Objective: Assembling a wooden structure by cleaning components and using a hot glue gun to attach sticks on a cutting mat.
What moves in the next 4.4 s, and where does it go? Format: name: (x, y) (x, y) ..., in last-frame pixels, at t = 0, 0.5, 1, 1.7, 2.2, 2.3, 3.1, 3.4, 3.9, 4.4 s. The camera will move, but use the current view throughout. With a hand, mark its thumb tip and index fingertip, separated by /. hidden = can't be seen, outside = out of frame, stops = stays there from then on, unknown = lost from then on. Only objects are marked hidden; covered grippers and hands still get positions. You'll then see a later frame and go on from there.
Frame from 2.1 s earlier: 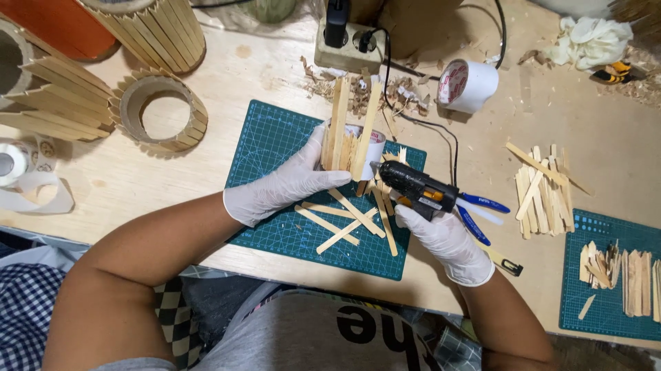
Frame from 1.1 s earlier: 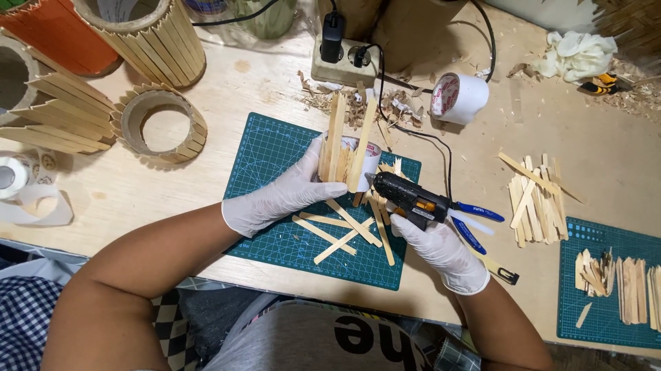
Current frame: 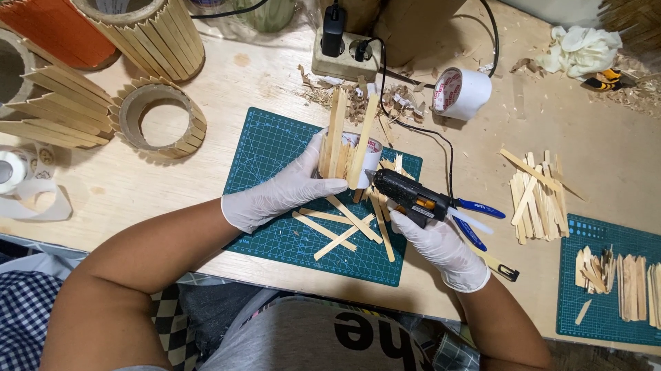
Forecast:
white tape roll clad with wooden sticks: (349, 153) (349, 152) (345, 150) (339, 140) (346, 144) (346, 143) (345, 142) (344, 142) (344, 140) (348, 147)
black hot glue gun: (409, 194) (409, 193) (404, 205) (473, 86) (532, 110) (509, 112) stops
bare white tape roll with red print inside: (462, 94) (462, 94) (462, 94) (455, 96) (490, 117) (482, 114) stops
wooden popsicle stick: (353, 218) (353, 218) (353, 218) (353, 218) (353, 218) (353, 218) (342, 220) (361, 217) (430, 165) (422, 147)
left hand: (347, 190)/(340, 126) (347, 188)/(340, 126) (348, 189)/(336, 120) (346, 179)/(327, 108) (343, 181)/(340, 117) (343, 182)/(341, 120) (350, 183)/(338, 113) (347, 181)/(338, 114) (349, 180)/(339, 109) (349, 183)/(341, 116)
right hand: (389, 215)/(390, 201) (388, 210)/(390, 196) (412, 214)/(399, 197) (483, 107)/(483, 89) (514, 138)/(535, 119) (503, 135)/(526, 114) (374, 233)/(357, 214) (391, 224)/(370, 212) (404, 195)/(407, 174) (394, 195)/(456, 101)

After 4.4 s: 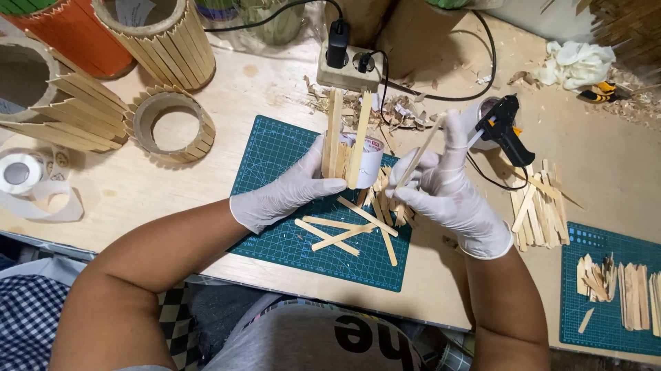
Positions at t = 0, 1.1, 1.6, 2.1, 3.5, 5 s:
white tape roll clad with wooden sticks: (350, 154) (355, 162) stops
wooden popsicle stick: (420, 151) (407, 155) (393, 153) (383, 157) (379, 160) (378, 160)
left hand: (351, 188)/(344, 124) (355, 198)/(350, 129) stops
right hand: (395, 200)/(453, 110) (387, 186)/(451, 104) (373, 183)/(421, 99) (364, 190)/(405, 101) (365, 190)/(399, 108) (365, 189)/(400, 107)

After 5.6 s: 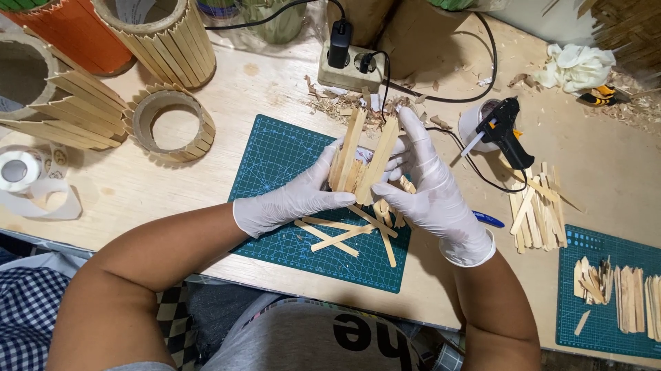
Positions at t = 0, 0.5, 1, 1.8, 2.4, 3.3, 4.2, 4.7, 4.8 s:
black hot glue gun: (503, 127) (503, 127) (503, 127) (503, 127) (502, 125) (432, 193) (417, 212) stops
wooden popsicle stick: (382, 162) (381, 161) (385, 173) (384, 172) (380, 169) (367, 148) stops
left hand: (355, 204)/(350, 135) (355, 206)/(351, 134) (357, 210)/(350, 132) (359, 209)/(351, 134) (356, 202)/(353, 136) (356, 185)/(349, 127) (354, 191)/(351, 130) stops
right hand: (368, 191)/(403, 108) (394, 183)/(431, 110) (373, 192)/(384, 164) (362, 176)/(371, 179) (502, 161)/(543, 119) (407, 214)/(403, 200) (385, 226)/(393, 195) (389, 230)/(398, 211) (386, 221)/(394, 207)

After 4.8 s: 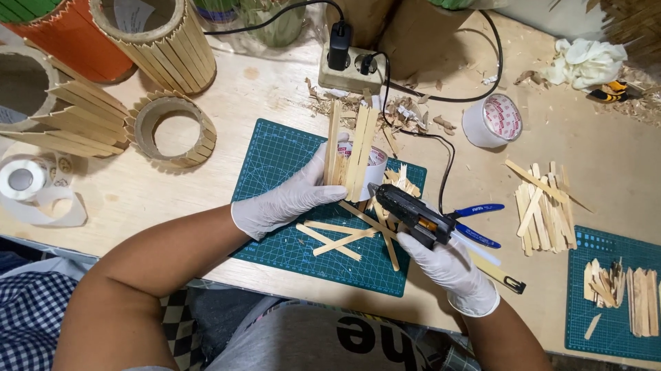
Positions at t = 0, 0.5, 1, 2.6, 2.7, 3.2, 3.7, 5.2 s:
black hot glue gun: (413, 213) (412, 212) (413, 212) (413, 214) (412, 212) (415, 215) (433, 210) (431, 216)
left hand: (352, 197)/(351, 132) (351, 195)/(352, 132) (354, 195)/(354, 131) (349, 190)/(355, 134) (348, 191)/(355, 133) (335, 191)/(353, 135) (331, 192)/(350, 133) (341, 192)/(350, 136)
right hand: (385, 225)/(394, 211) (381, 223)/(388, 211) (386, 221)/(392, 208) (396, 238)/(394, 212) (397, 236)/(394, 209) (399, 233)/(400, 214) (448, 217)/(418, 208) (413, 237)/(415, 213)

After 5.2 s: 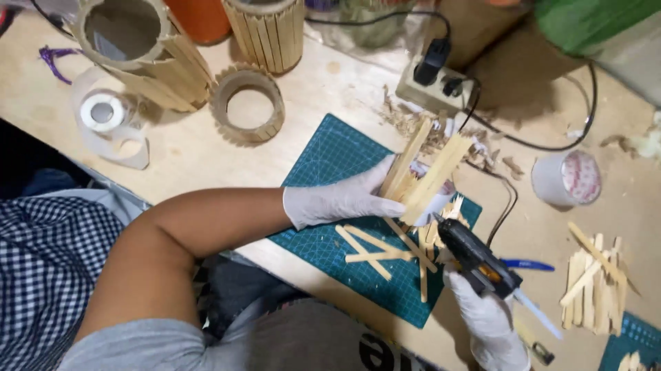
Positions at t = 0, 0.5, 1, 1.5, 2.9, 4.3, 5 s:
black hot glue gun: (476, 258) (462, 258) (457, 255) (462, 253) stops
right hand: (448, 272)/(455, 248) (431, 260)/(439, 240) (435, 265)/(443, 251) (438, 265)/(444, 257) (438, 263)/(443, 255) (437, 261)/(441, 250) (439, 262)/(442, 248)

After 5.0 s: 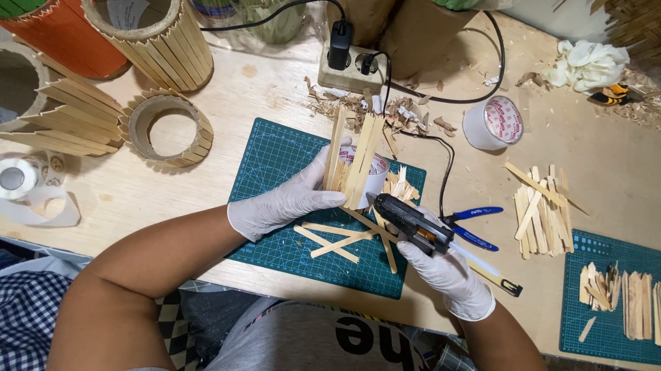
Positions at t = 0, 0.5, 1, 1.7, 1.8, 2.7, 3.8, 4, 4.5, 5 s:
black hot glue gun: (412, 223) (412, 222) (411, 222) (450, 209) (494, 190) (416, 219) (411, 222) stops
right hand: (391, 236)/(392, 222) (392, 234)/(393, 221) (389, 233)/(391, 217) (450, 209)/(449, 212) (450, 204)/(454, 211) (413, 233)/(406, 221) (392, 233)/(403, 222) (391, 231)/(401, 220) (389, 230)/(399, 215) (393, 234)/(399, 210)

